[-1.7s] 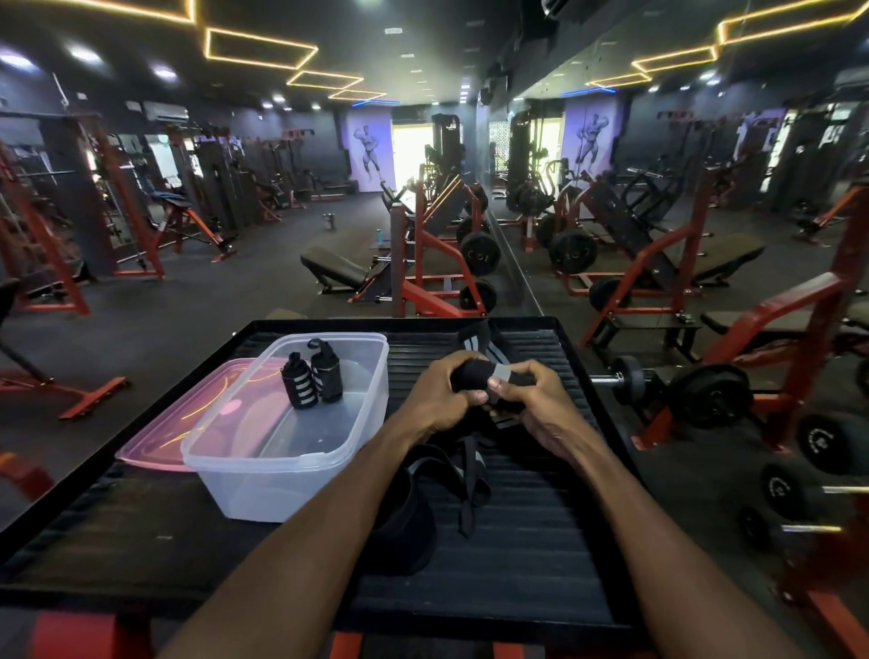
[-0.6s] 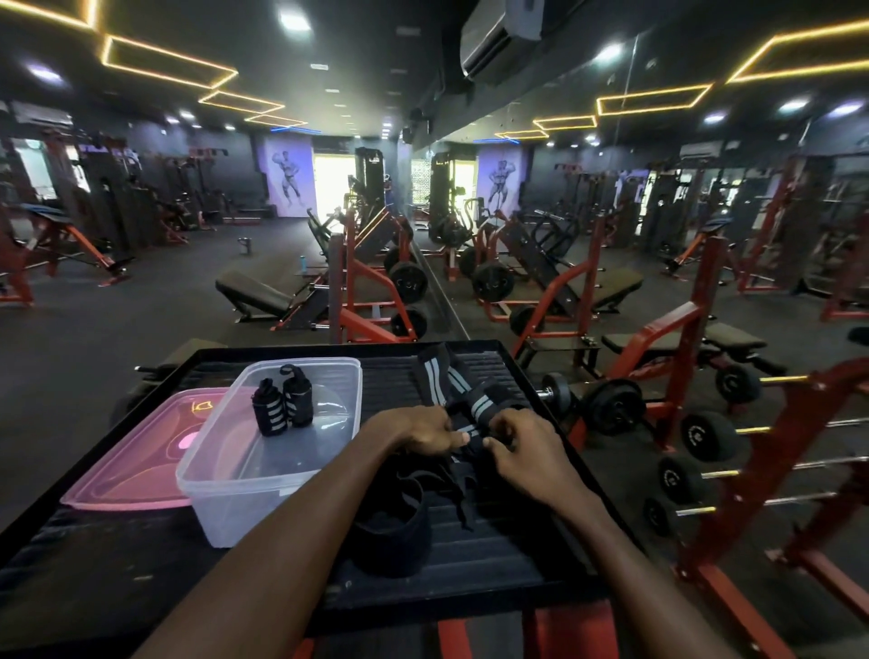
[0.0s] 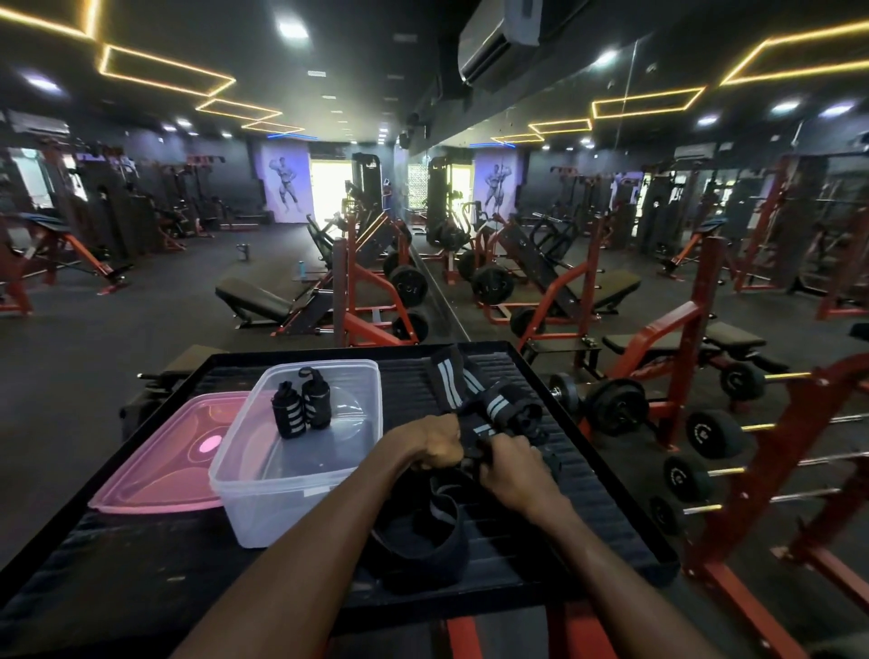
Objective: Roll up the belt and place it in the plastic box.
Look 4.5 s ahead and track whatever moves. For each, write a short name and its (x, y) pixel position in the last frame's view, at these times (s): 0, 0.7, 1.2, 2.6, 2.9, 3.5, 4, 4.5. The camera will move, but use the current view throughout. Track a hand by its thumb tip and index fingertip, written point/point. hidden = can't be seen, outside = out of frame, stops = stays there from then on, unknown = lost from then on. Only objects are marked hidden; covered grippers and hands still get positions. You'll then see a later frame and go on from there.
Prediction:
black wrap with single grey stripe: (432, 516) (470, 497) (499, 499) (486, 506) (510, 513) (488, 513) (474, 494) (471, 487)
left hand: (450, 450)/(452, 443) (488, 434)/(471, 467) (524, 459)/(506, 489) (515, 442)/(506, 457) (500, 465)/(480, 491) (458, 403)/(458, 403) (439, 395)/(443, 396) (444, 398)/(445, 397)
right hand: (480, 462)/(490, 453) (532, 398)/(523, 392) (519, 411)/(510, 399) (517, 389)/(505, 386) (503, 411)/(494, 386) (469, 392)/(466, 401) (457, 390)/(455, 394) (455, 401)/(456, 397)

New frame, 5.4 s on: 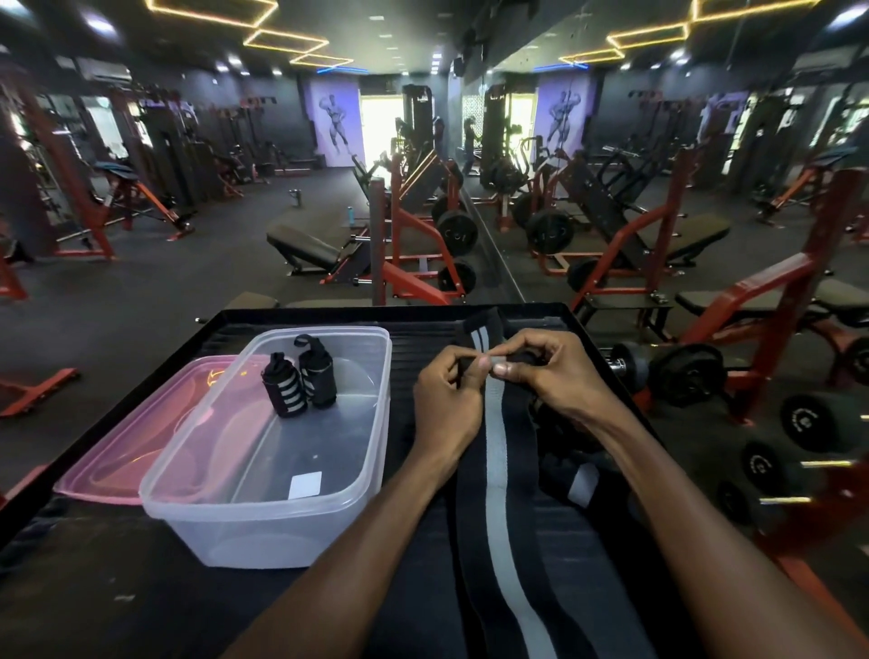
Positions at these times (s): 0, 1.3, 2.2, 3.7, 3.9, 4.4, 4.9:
black wrap with single grey stripe: (497, 476) (493, 470) (497, 466) (505, 455) (491, 457) (488, 454) (486, 445)
left hand: (483, 360)/(488, 364) (470, 362)/(481, 368) (485, 362)/(490, 364) (480, 357)/(483, 365) (465, 359)/(468, 357) (457, 356)/(459, 353) (469, 351)/(472, 330)
right hand: (492, 367)/(491, 359) (504, 353)/(498, 370) (498, 373)/(491, 359) (501, 363)/(500, 349) (492, 357)/(491, 351) (484, 360)/(486, 358) (499, 346)/(504, 350)

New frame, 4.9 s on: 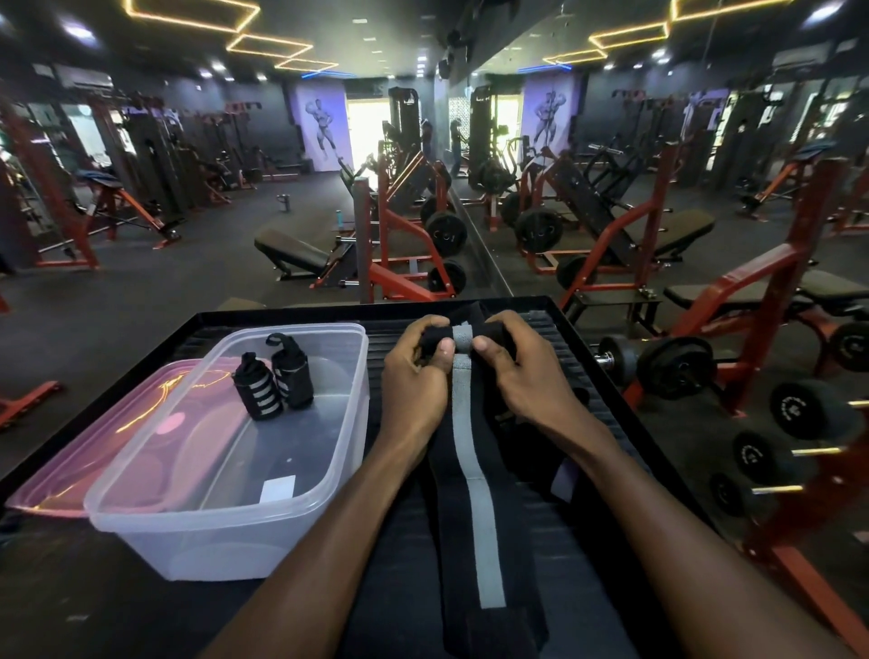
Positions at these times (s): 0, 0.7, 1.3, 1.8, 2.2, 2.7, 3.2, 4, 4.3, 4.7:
black wrap with single grey stripe: (466, 442) (479, 433) (468, 421) (460, 420) (462, 420) (477, 417) (472, 413) (475, 402) (466, 402) (459, 401)
left hand: (446, 344)/(449, 323) (451, 338)/(445, 333) (445, 349)/(442, 328) (439, 351)/(443, 345) (444, 360)/(447, 332) (468, 350)/(468, 351) (466, 349)/(463, 345) (453, 337)/(461, 348) (447, 347)/(451, 340) (439, 340)/(448, 345)
right hand: (477, 338)/(483, 342) (483, 345)/(475, 325) (474, 338)/(470, 336) (463, 352)/(465, 341) (457, 364)/(456, 347) (487, 364)/(474, 329) (486, 363)/(476, 339) (484, 366)/(477, 342) (479, 361)/(473, 346) (473, 355)/(462, 349)

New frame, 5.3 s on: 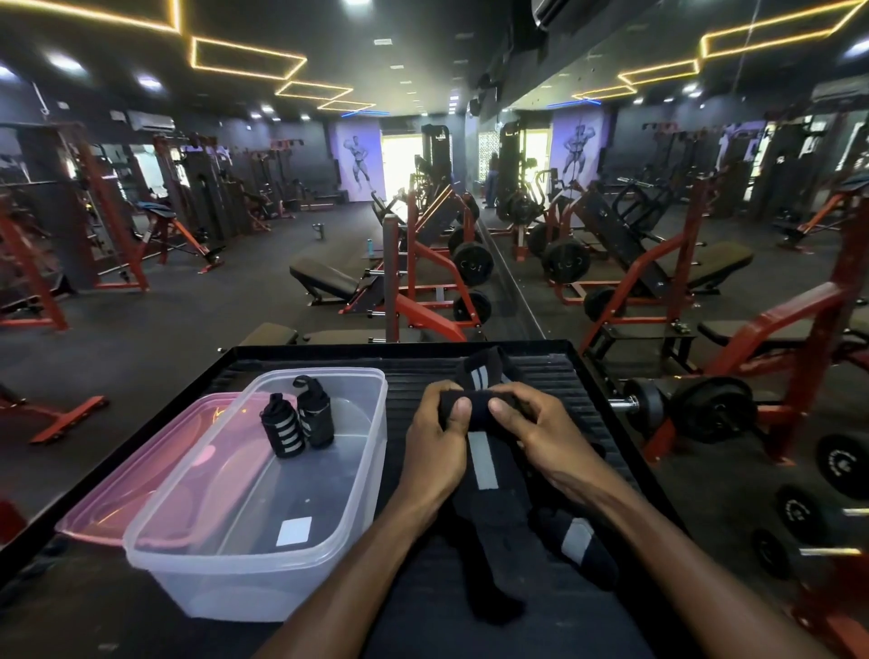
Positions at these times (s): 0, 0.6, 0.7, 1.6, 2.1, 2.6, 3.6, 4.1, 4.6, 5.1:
black wrap with single grey stripe: (479, 442) (483, 423) (481, 425) (483, 416) (475, 416) (485, 411) (480, 420) (483, 386) (322, 370) (221, 443)
left hand: (464, 397)/(466, 391) (461, 392)/(466, 398) (458, 394)/(464, 398) (475, 401)/(474, 396) (475, 394)/(473, 396) (484, 419)/(475, 392) (469, 407)/(476, 406) (463, 397)/(457, 374) (307, 361)/(316, 367) (245, 426)/(250, 422)
right hand: (488, 403)/(481, 394) (487, 415)/(484, 397) (483, 415)/(483, 400) (490, 414)/(486, 390) (482, 427)/(482, 396) (488, 429)/(488, 396) (483, 433)/(485, 403) (501, 384)/(508, 371) (348, 375)/(366, 346) (249, 460)/(268, 430)

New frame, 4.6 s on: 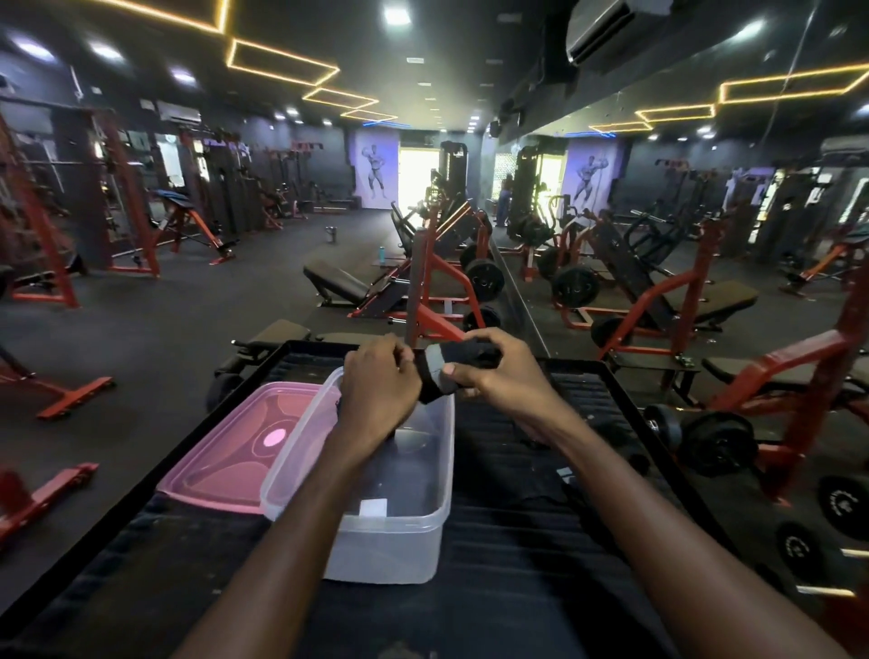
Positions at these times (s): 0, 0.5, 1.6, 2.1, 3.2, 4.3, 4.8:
black wrap with single grey stripe: (597, 523) (597, 523) hidden (624, 533) (412, 381) (377, 430) (378, 429)
black wrap with single grey stripe: (445, 367) (350, 420) (343, 439) stops
left hand: (399, 359)/(407, 365) (330, 413)/(332, 410) (394, 361)/(394, 356) (509, 419)/(510, 422) (375, 385)/(377, 388) (354, 400)/(346, 372) (442, 378)/(445, 378)
right hand: (441, 374)/(453, 351) (340, 441)/(357, 417) (406, 395)/(412, 394) (590, 521)/(604, 496) (402, 415)/(406, 387) (369, 433)/(377, 397) (483, 369)/(476, 379)

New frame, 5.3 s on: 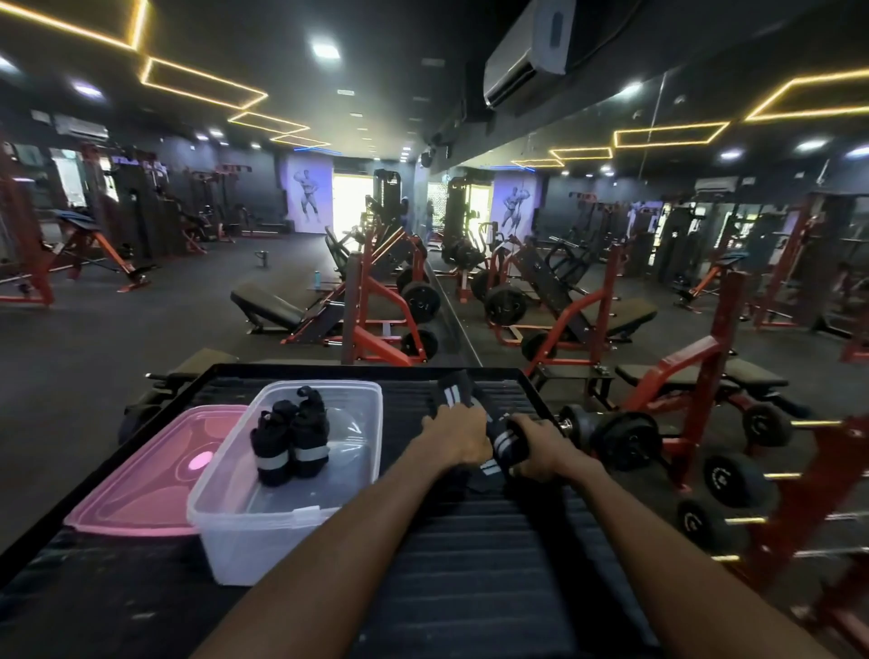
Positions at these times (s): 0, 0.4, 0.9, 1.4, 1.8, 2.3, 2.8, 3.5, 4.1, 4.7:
black wrap with two grey stripes: (506, 443) (540, 445) (580, 453) (577, 501) (573, 494) (606, 453) (605, 461) (608, 471) (605, 466) (613, 460)
black wrap with two grey stripes: (455, 394) (455, 394) (455, 394) (455, 394) (455, 394) (455, 394) (481, 401) (463, 431) (449, 437) (456, 459)
left hand: (482, 440)/(473, 432) (495, 492)/(470, 448) (559, 469)/(518, 456) (507, 431)/(495, 432) (495, 420)/(493, 426) (501, 442)/(506, 407) (487, 430)/(486, 423) (483, 425)/(486, 408) (445, 408)/(443, 414) (448, 425)/(455, 439)
right hand: (508, 477)/(510, 425) (544, 434)/(537, 433) (555, 418)/(552, 423) (533, 458)/(516, 463) (537, 463)/(515, 452) (560, 445)/(545, 429) (559, 449)/(540, 432) (559, 451)/(540, 433) (559, 449)/(540, 431) (566, 445)/(551, 428)

